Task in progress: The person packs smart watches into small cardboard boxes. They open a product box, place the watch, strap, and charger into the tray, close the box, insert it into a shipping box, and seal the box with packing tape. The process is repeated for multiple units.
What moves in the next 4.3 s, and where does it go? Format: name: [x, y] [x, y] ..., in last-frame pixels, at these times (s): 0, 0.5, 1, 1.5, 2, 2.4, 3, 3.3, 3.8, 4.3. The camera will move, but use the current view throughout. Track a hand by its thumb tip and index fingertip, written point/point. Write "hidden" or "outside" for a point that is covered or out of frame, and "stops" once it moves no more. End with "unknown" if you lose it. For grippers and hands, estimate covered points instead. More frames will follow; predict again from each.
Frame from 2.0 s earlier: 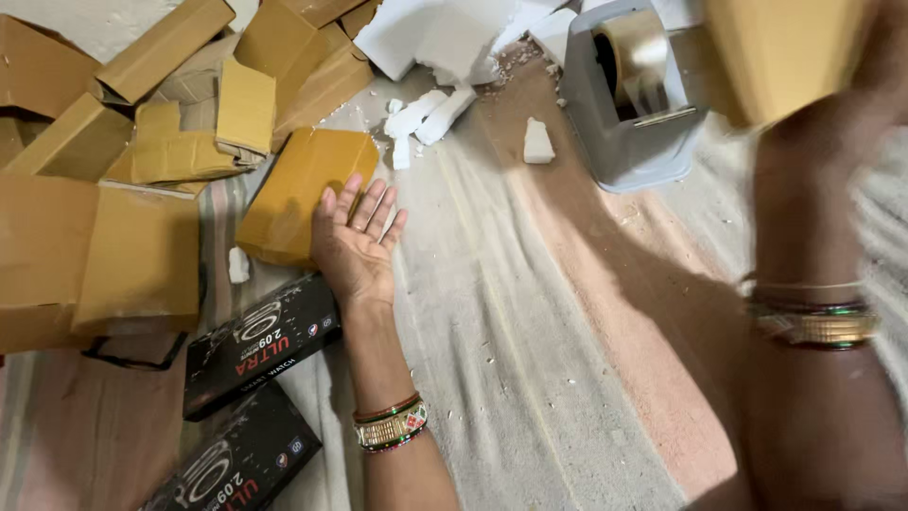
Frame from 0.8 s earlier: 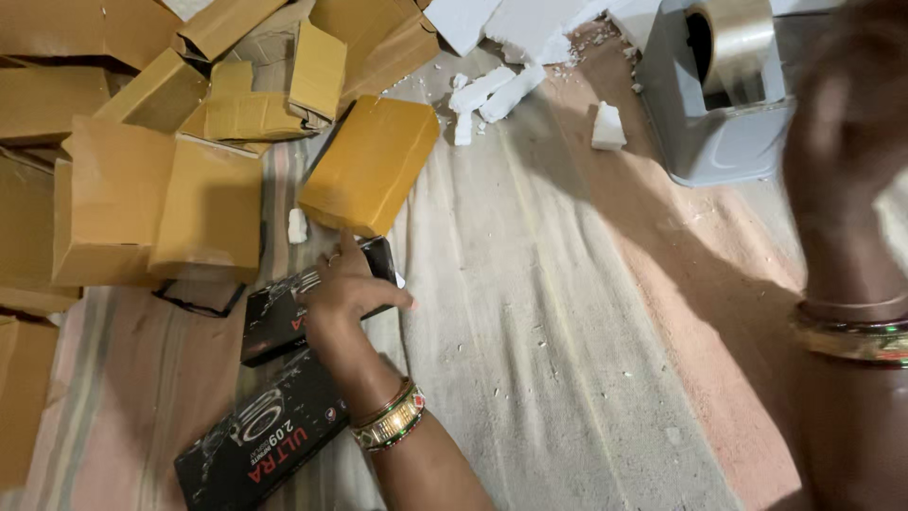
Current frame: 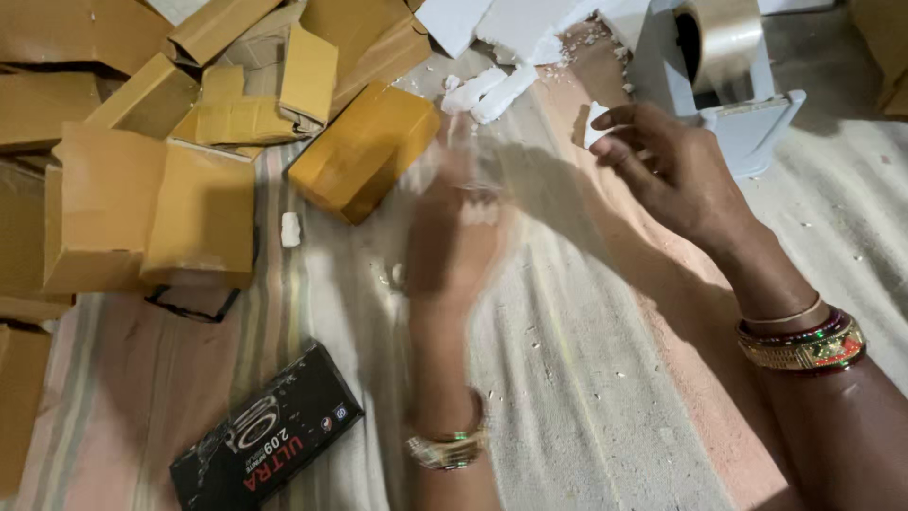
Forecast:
black smart watch box lid: [381, 281] [512, 238] [522, 176] [541, 176] [554, 143] [587, 150] [602, 143] stops
white plastic tray: hidden hidden hidden [525, 191] [492, 207] [491, 201] [418, 207] [434, 206] [439, 204] [495, 232]
white charging cable: hidden hidden hidden hidden [496, 214] [507, 233] [525, 265] [525, 268] [595, 122] [544, 235]
smart watch body: hidden hidden hidden hidden [446, 172] [477, 180] [526, 194] stops
left hand: [495, 190]/[474, 146] [459, 189]/[451, 145] [455, 182]/[432, 158] [509, 174]/[514, 159] [428, 176]/[455, 168] [503, 180]/[454, 151] [393, 191]/[412, 155] [393, 187]/[429, 141] [363, 175]/[432, 137] [442, 160]/[494, 147]
right hand: [606, 150]/[605, 129] [555, 281]/[518, 190] [543, 211]/[568, 137] [554, 194]/[547, 166] [569, 167]/[574, 148] [574, 184]/[616, 123] [540, 246]/[528, 229] [547, 262]/[540, 252] [590, 166]/[588, 166] [545, 211]/[533, 197]

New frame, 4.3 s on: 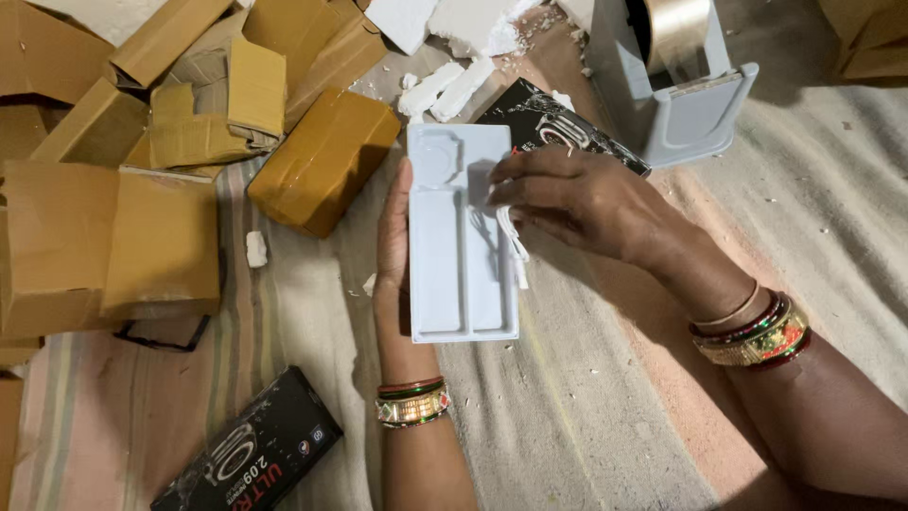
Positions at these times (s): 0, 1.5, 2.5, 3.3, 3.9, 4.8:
white plastic tray: [463, 233] [461, 229] [402, 209] [412, 191] [374, 203] [463, 214]
white charging cable: [509, 234] [493, 251] [446, 206] [460, 189] [416, 192] [499, 248]
orange ribbed strap half: hidden hidden [493, 149] [413, 204] [385, 227] [452, 244]
orange strap half with buckle: hidden hidden [458, 201] [458, 201] [458, 201] [479, 195]
left hand: [399, 163]/[455, 145] [388, 167]/[447, 149] [315, 196]/[366, 146] [339, 191]/[382, 138] [280, 213]/[331, 149] [389, 162]/[439, 141]
right hand: [508, 209]/[495, 195] [504, 219]/[486, 206] [521, 180]/[515, 153] [463, 255]/[460, 232] [515, 194]/[498, 184] [550, 157]/[524, 161]

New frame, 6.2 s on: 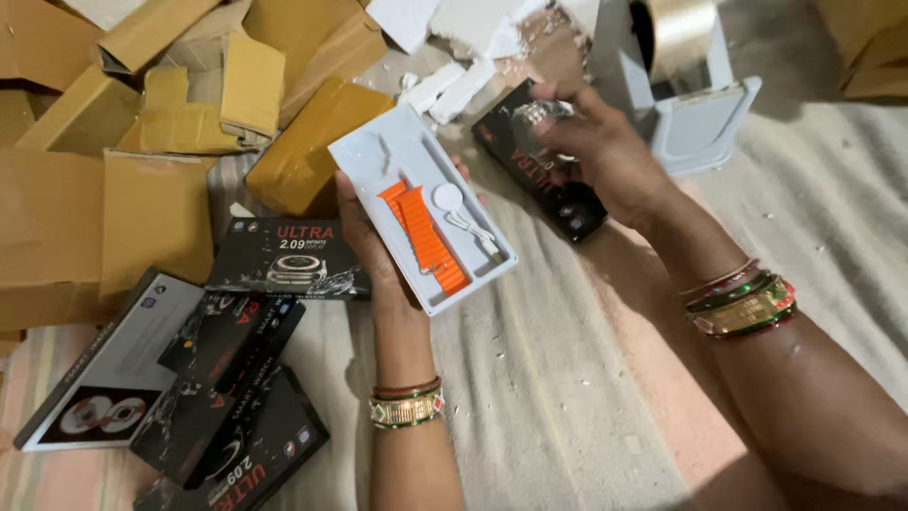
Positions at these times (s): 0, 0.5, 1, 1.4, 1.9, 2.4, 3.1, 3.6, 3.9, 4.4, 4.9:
white plastic tray: [423, 207] [464, 215] [463, 215] [464, 217] [463, 219] [507, 257] [518, 257] [520, 259] [528, 263] [528, 260] [459, 247]
white charging cable: [465, 219] [500, 235] [500, 235] [500, 239] [498, 241] [538, 279] [548, 285] [550, 282] [560, 287] [557, 286] [496, 256]
orange ribbed strap half: [433, 251] [460, 261] [460, 263] [460, 264] [459, 267] [501, 307] [505, 308] [509, 308] [517, 314] [514, 311] [464, 283]
orange strap half with buckle: [418, 227] [453, 236] [447, 241] [449, 246] [446, 247] [497, 293] [511, 299] [509, 294] [511, 303] [509, 301] [451, 276]
smart watch body: [542, 125] [624, 136] [615, 153] [603, 160] [549, 128] [567, 118] [560, 119] [496, 166] [482, 178] [484, 179] [398, 188]
left hand: [334, 180]/[414, 136] [384, 155]/[477, 136] [383, 154]/[473, 135] [382, 155]/[473, 133] [380, 156]/[477, 138] [429, 192]/[516, 176] [445, 186]/[540, 184] [448, 190]/[494, 187] [452, 192]/[500, 182] [452, 184]/[495, 195] [370, 197]/[444, 170]
right hand: [539, 131]/[527, 102] [678, 60]/[581, 93] [685, 45]/[581, 88] [654, 61]/[580, 107] [580, 135]/[543, 95] [593, 79]/[549, 107] [563, 121]/[558, 99] [514, 147]/[516, 137] [504, 170]/[506, 150] [498, 197]/[484, 148] [533, 199]/[560, 115]

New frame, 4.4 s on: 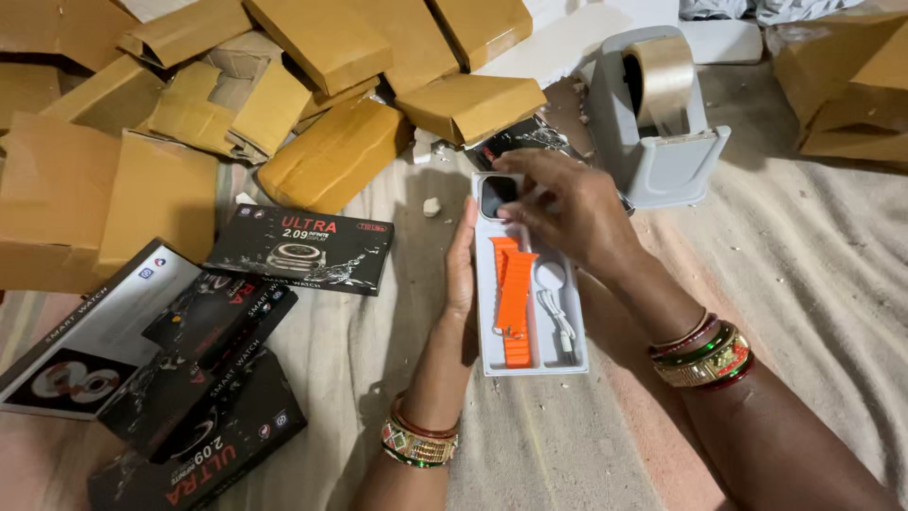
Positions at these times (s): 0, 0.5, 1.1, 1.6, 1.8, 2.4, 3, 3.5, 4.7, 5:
black smart watch box lid: [522, 146] [541, 179] [463, 239] [459, 241] [462, 237] [549, 221] [680, 64] [661, 84] outside outside
white plastic tray: [531, 275] [469, 258] [450, 273] hidden hidden hidden hidden hidden hidden hidden
white charging cable: [555, 301] [501, 270] hidden hidden hidden hidden hidden hidden hidden hidden
orange ribbed strap half: [514, 321] [470, 292] hidden hidden hidden hidden hidden hidden hidden hidden
orange strap half with buckle: [514, 291] [463, 269] hidden hidden hidden hidden hidden hidden hidden hidden
smart watch body: [498, 196] [421, 200] hidden hidden hidden hidden hidden hidden hidden hidden
tan cardboard shipping box: [470, 108] [470, 108] [470, 108] [470, 108] [470, 108] [470, 108] [470, 108] [470, 108] [525, 224] [547, 205]
left hand: [469, 201]/[506, 214] [396, 203]/[462, 190] [392, 217]/[444, 193] [395, 216]/[449, 189] [426, 210]/[459, 201] [422, 214]/[475, 215] [458, 228]/[449, 152] [483, 185]/[473, 138] [523, 181]/[491, 139] [545, 207]/[476, 140]
right hand: [509, 214]/[501, 170] [538, 225]/[568, 155] [482, 301]/[482, 217] [476, 325]/[472, 222] [473, 325]/[473, 218] [590, 194]/[574, 187] [712, 111]/[694, 73] [689, 110]/[676, 86] [653, 51]/[629, 35] [689, 13]/[697, 16]

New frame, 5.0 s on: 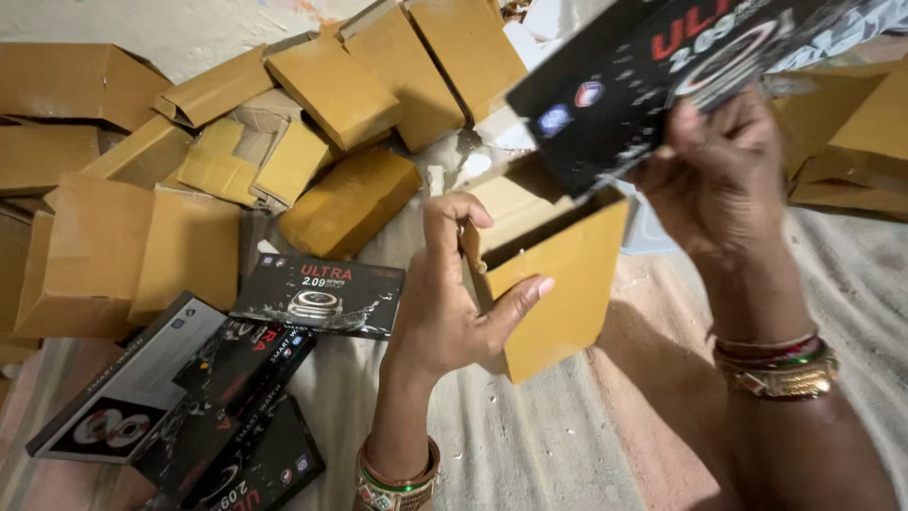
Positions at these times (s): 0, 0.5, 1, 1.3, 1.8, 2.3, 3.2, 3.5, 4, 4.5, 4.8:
black smart watch box lid: [667, 71] [619, 109] [592, 126] [522, 200] [532, 207] hidden hidden hidden hidden hidden hidden
tan cardboard shipping box: [546, 277] [544, 274] [548, 273] [536, 258] [539, 258] [547, 262] [547, 267] [552, 272] [556, 278] [546, 277] [546, 283]
left hand: [545, 275]/[479, 216] [535, 257]/[476, 209] [529, 255]/[481, 198] [516, 247]/[462, 183] [474, 216]/[469, 201] [507, 231]/[494, 199] [538, 246]/[505, 222] [541, 246]/[507, 232] [544, 252]/[510, 251] [541, 246]/[505, 244] [540, 248]/[506, 243]
right hand: [670, 108]/[678, 108] [614, 176]/[622, 112] [599, 212]/[597, 123] [578, 222]/[619, 75] [585, 174]/[580, 116] [569, 193]/[549, 174] [629, 195]/[616, 148] [705, 168]/[715, 180] [686, 158]/[687, 160] [698, 178]/[702, 187] [695, 198]/[691, 203]

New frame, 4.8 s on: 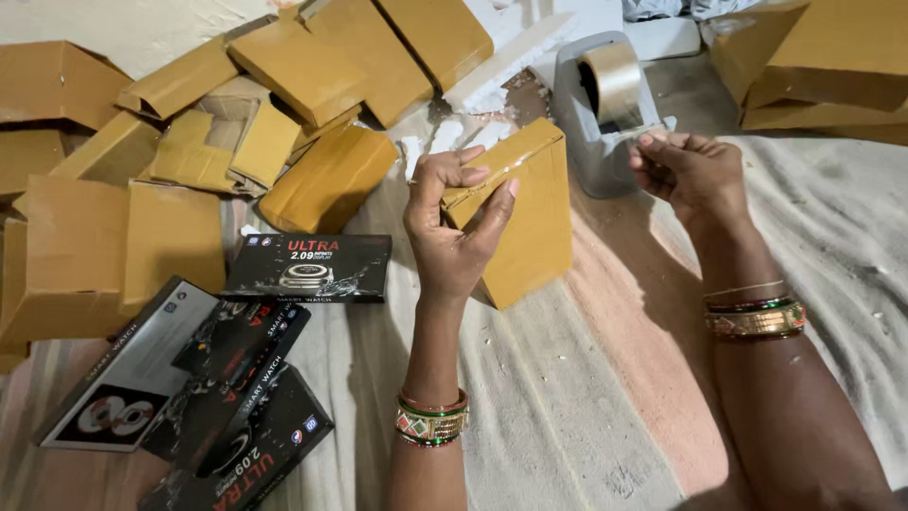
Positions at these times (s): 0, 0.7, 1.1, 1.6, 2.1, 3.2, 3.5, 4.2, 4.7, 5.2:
tan cardboard shipping box: [516, 213] [514, 217] [514, 215] [513, 213] [517, 228] [518, 235] [518, 235] [494, 214] [505, 240] [485, 239]
strip of clear packing tape: [633, 133] [629, 140] [637, 140] [627, 143] [518, 195] [519, 187] [517, 186] hidden hidden hidden
left hand: [509, 184]/[476, 182] [509, 189]/[476, 186] [509, 186]/[482, 170] [509, 189]/[489, 165] [520, 222]/[503, 179] [521, 196]/[507, 180] [526, 199]/[499, 170] [448, 220]/[427, 200] [475, 224]/[451, 202] [444, 230]/[388, 227]
right hand: [649, 136]/[646, 142] [642, 148]/[652, 155] [653, 149]/[666, 153] [651, 148]/[655, 152] [535, 194]/[543, 186] [533, 195]/[535, 177] [543, 181]/[547, 168] [571, 167]/[578, 159] [482, 272]/[481, 208] [541, 211]/[560, 173]

